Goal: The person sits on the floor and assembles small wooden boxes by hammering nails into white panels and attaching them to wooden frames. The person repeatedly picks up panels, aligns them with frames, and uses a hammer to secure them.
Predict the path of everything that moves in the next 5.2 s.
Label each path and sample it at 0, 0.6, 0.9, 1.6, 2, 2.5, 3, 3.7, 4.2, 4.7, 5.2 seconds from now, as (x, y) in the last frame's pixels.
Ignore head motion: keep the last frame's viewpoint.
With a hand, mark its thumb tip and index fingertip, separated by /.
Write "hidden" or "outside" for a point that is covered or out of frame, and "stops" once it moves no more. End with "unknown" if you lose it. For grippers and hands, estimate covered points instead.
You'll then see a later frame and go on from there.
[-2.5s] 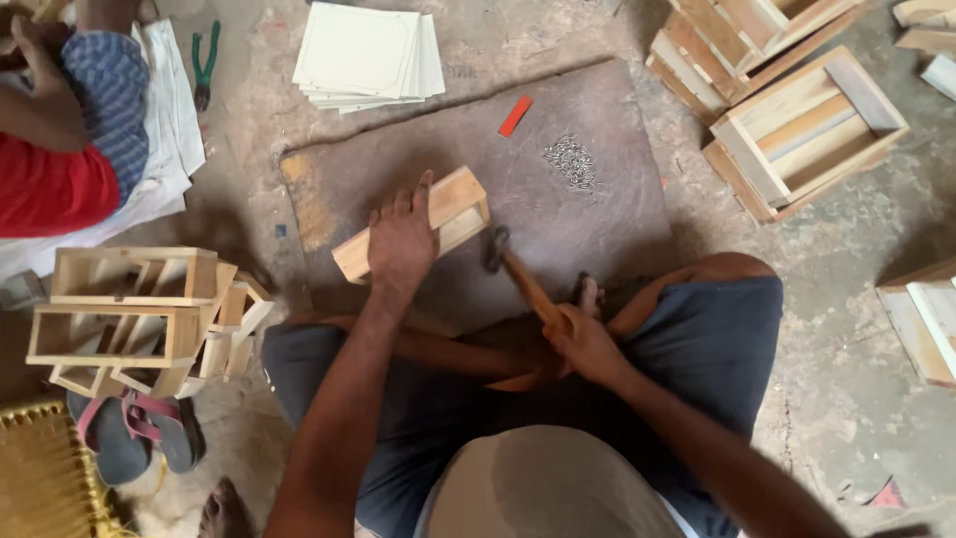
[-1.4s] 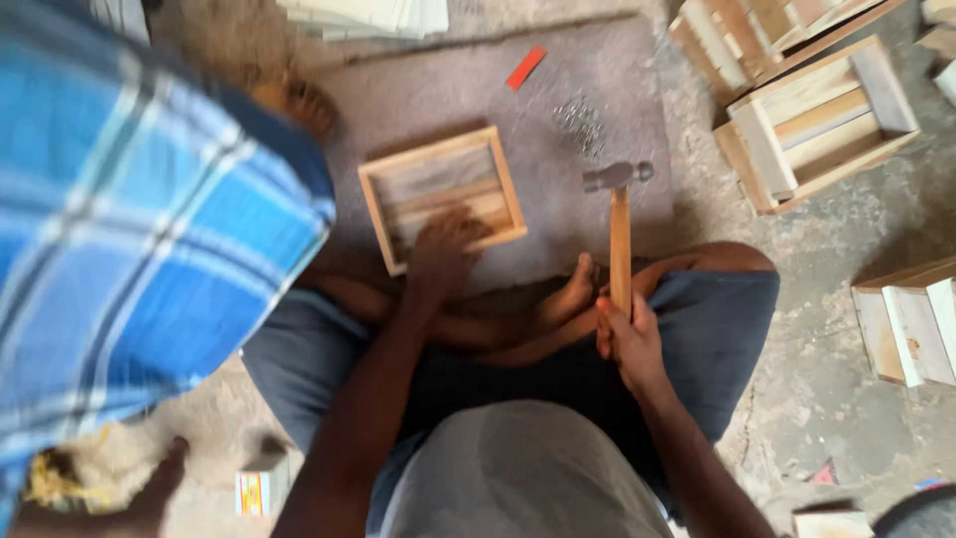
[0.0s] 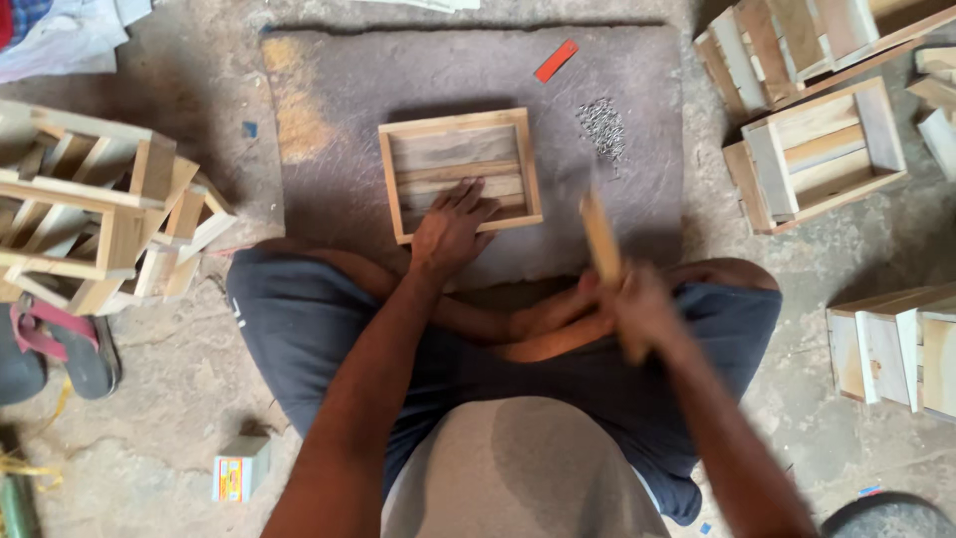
hammer with wooden handle: (605, 254) (594, 335) stops
wooden box frame: (460, 175) (449, 175) (436, 168) (438, 186) (449, 173) (450, 171) (447, 165) (457, 143) (452, 151) (445, 157) (445, 162)
white panel with border line: outside outside outside (416, 107) (446, 154) (447, 157) (445, 155) (454, 132) (450, 143) (439, 150) (443, 155)
left hand: (492, 234)/(492, 202) (373, 136)/(352, 124) (388, 151)/(354, 119) (321, 114)/(348, 106) (401, 201)/(388, 165) (392, 215)/(392, 211) (385, 219)/(386, 218) (406, 213)/(398, 182) (585, 135)/(585, 119) (539, 116)/(545, 113) (483, 92)/(482, 89)
right hand: (592, 283)/(593, 276) (492, 154)/(504, 119) outside (494, 145)/(465, 126) (508, 209)/(508, 174) (513, 202)/(514, 177) (513, 208)/(517, 187) (514, 190)/(518, 170) (518, 202)/(521, 186) (511, 202)/(515, 185) (509, 201)/(511, 180)

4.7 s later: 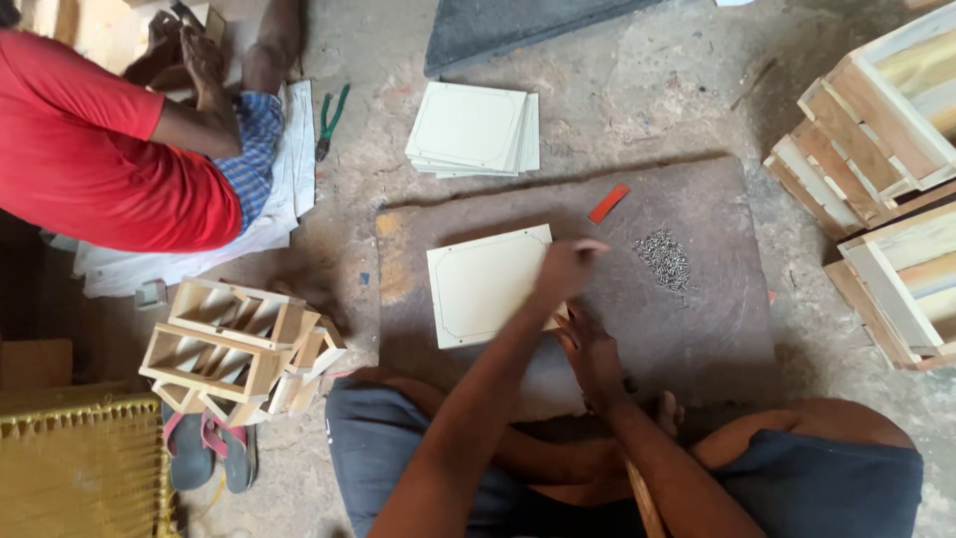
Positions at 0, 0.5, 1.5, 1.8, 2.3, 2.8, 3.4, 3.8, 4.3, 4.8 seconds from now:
hammer with wooden handle: (639, 490) (639, 490) (639, 490) (639, 490) (639, 490) (605, 351) (727, 465) (642, 366) (594, 379) (592, 379)
wooden box frame: (497, 293) (496, 298) (487, 289) (499, 276) (499, 274) (498, 269) (504, 273) (505, 271) (503, 271) (519, 269)
white panel with border line: (494, 285) (495, 292) (487, 279) (499, 269) (499, 268) (499, 264) (504, 268) (505, 267) (503, 263) (520, 263)
left hand: (592, 254)/(599, 250) (529, 240)/(530, 237) (516, 301)/(519, 294) (530, 304)/(531, 300) (542, 313)/(543, 309) (544, 312)/(546, 308) (539, 321)/(552, 270) (531, 322)/(535, 267) (461, 330)/(461, 302) (533, 320)/(522, 289)
right hand: (560, 334)/(565, 318) (555, 334)/(558, 314) (550, 310)/(551, 291) (561, 319)/(563, 301) (565, 362)/(575, 314) (600, 398)/(613, 373) (614, 419)/(624, 386) (627, 403)/(639, 398) (580, 406)/(605, 405) (578, 414)/(603, 401)

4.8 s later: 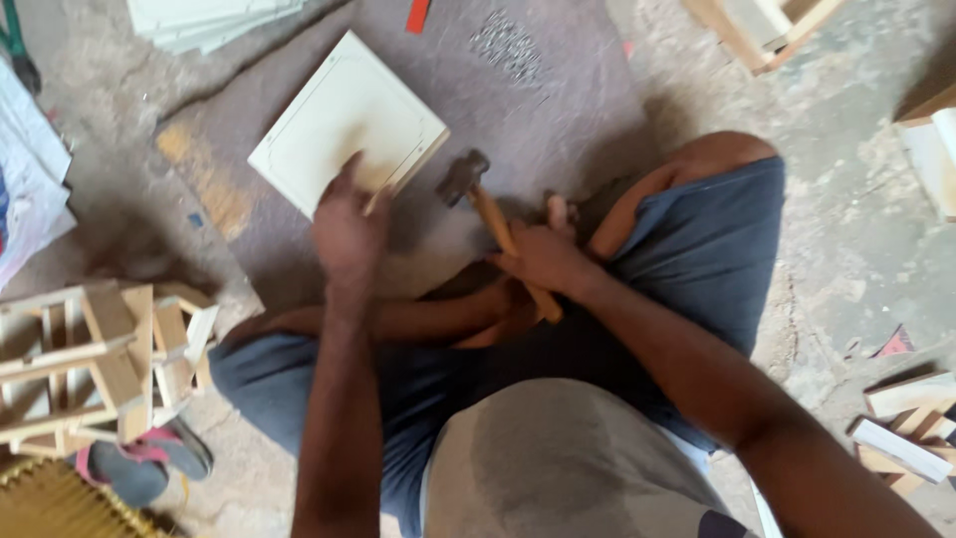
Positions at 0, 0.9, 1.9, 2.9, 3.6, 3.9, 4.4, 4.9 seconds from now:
hammer with wooden handle: (494, 221) (498, 218) (428, 249) (412, 202) (472, 257) (440, 203) (516, 220) (511, 221)
wooden box frame: (351, 138) (356, 151) (336, 139) (330, 132) (347, 170) (323, 148) (362, 173) (364, 182)
white panel with border line: (348, 130) (352, 144) (331, 133) (325, 126) (381, 198) (353, 182) (358, 165) (361, 175)
left hand: (399, 189)/(371, 160) (445, 161)/(447, 146) (352, 216)/(350, 206) (346, 219)/(304, 160) (357, 231)/(302, 172) (344, 207)/(279, 180) (407, 199)/(424, 202) (333, 240)/(318, 244)
right hand: (495, 261)/(516, 235) (496, 251)/(508, 223) (462, 275)/(473, 263) (462, 240)/(471, 222) (488, 288)/(501, 282) (466, 246)/(476, 215) (517, 252)/(528, 247) (503, 251)/(515, 253)

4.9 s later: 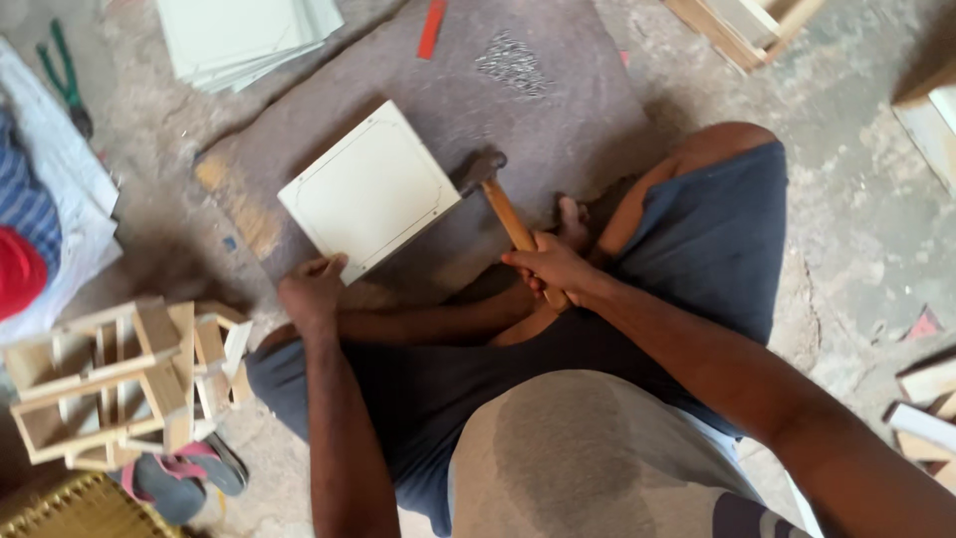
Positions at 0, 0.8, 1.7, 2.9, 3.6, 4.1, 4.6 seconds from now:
hammer with wooden handle: (511, 221) (515, 207) hidden (529, 241) (529, 241) (523, 186) (512, 177)
wooden box frame: (372, 197) (365, 192) (363, 187) (355, 178) (373, 166) (367, 173) (362, 164)
white panel with border line: (369, 191) (359, 187) (358, 181) (351, 172) (371, 163) (365, 170) (361, 160)
left hand: (345, 254)/(331, 258) (342, 260)/(331, 265) (363, 216)/(317, 192) (373, 181)/(376, 168) (430, 174)/(423, 168) (434, 178)/(429, 171) (438, 182)/(421, 144)
right hand: (505, 252)/(518, 254) (511, 243)/(521, 243) (441, 166)/(456, 161) (436, 159)/(450, 152) (476, 176)/(486, 155) (534, 229)/(546, 220) (529, 228)/(530, 198)

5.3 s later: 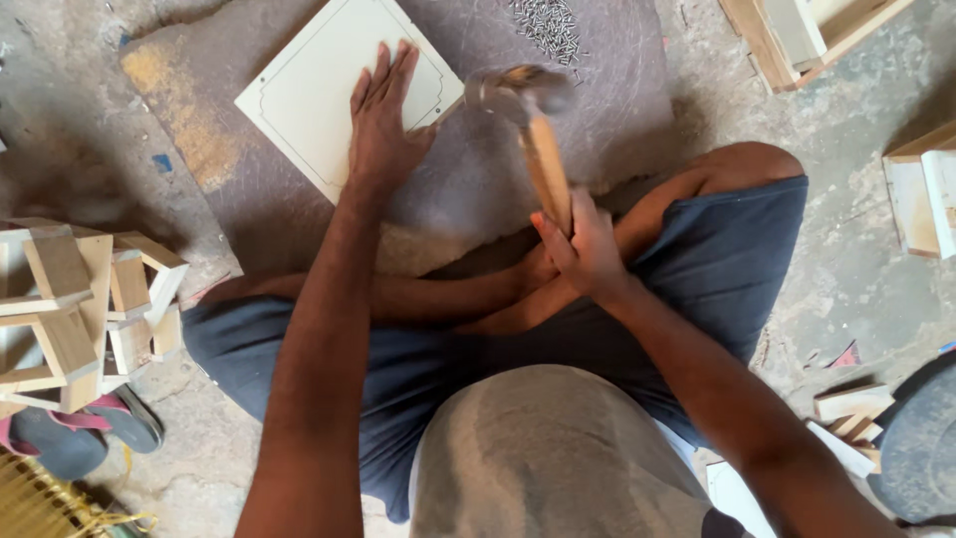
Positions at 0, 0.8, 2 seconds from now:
hammer with wooden handle: (544, 161) (512, 187) (511, 207)
left hand: (432, 127)/(411, 47) (500, 51)/(492, 33) (303, 195)/(314, 203)
right hand: (543, 220)/(556, 191) (508, 223)/(524, 230) (505, 218)/(509, 228)

